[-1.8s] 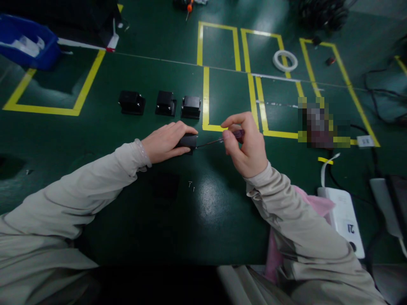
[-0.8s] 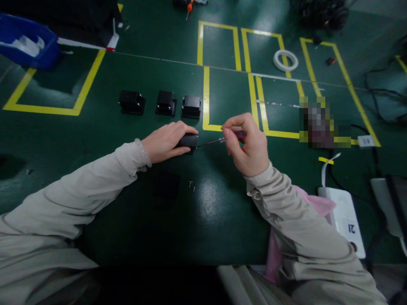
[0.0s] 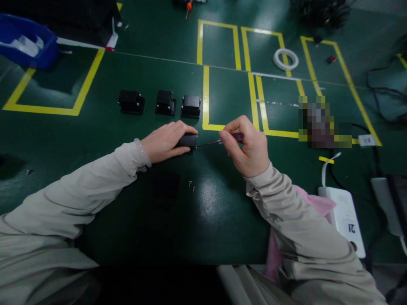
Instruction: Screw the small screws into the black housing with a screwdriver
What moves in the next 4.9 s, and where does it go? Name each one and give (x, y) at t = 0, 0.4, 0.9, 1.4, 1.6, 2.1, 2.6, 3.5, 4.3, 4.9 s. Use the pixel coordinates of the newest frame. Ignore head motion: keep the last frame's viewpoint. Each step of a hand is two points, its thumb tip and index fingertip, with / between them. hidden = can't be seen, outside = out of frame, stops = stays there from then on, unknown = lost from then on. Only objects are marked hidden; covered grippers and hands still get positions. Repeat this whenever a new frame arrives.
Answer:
right hand: (219, 132)/(221, 137) (220, 131)/(222, 137) (223, 130)/(222, 137) (220, 129)/(222, 139) (212, 126)/(218, 137) (219, 118)/(217, 125) (219, 120)/(218, 125) (221, 120)/(216, 123) (219, 123)/(217, 128) (219, 124)/(214, 128)

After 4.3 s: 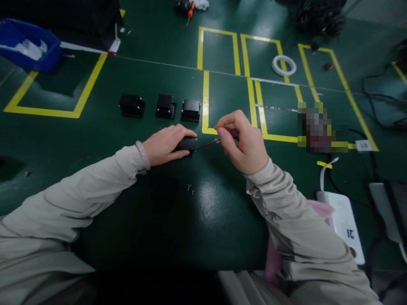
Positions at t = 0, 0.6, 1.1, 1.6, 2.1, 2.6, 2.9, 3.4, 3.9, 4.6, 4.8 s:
right hand: (218, 128)/(215, 133) (218, 130)/(213, 132) (217, 130)/(212, 131) (214, 131)/(213, 134) (216, 131)/(213, 134) (217, 130)/(211, 125) (217, 131)/(212, 130) (220, 127)/(213, 124) (216, 130)/(212, 132) (218, 131)/(211, 127) (216, 131)/(212, 133)

